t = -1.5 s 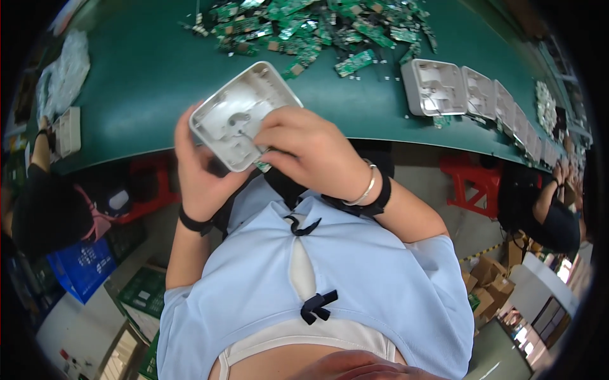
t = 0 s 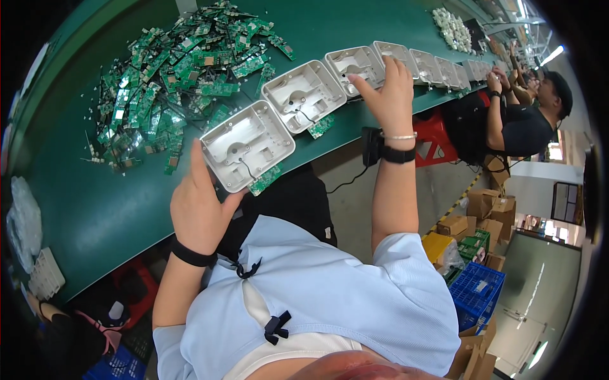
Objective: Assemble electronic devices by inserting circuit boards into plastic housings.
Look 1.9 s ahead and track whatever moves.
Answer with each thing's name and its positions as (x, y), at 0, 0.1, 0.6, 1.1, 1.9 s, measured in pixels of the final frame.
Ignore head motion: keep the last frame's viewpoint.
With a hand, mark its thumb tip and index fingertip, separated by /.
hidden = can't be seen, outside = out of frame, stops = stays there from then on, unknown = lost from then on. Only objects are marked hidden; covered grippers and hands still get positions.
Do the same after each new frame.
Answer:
white plastic housing with wired circuit board: (247, 146) (247, 147) (246, 154) (269, 148) (281, 138)
white plastic housing with wired circuit board: (304, 96) (304, 96) (304, 96) (328, 109) (344, 115)
white plastic housing with wired circuit board: (355, 71) (354, 71) (357, 77) (372, 87) hidden
left hand: (238, 191)/(195, 140) (238, 190)/(194, 141) (237, 195)/(195, 147) (254, 192)/(215, 140) (218, 210)/(198, 178)
right hand: (358, 73)/(383, 54) (350, 72)/(381, 49) (335, 100)/(369, 58) (356, 107)/(383, 72) (246, 107)/(263, 89)

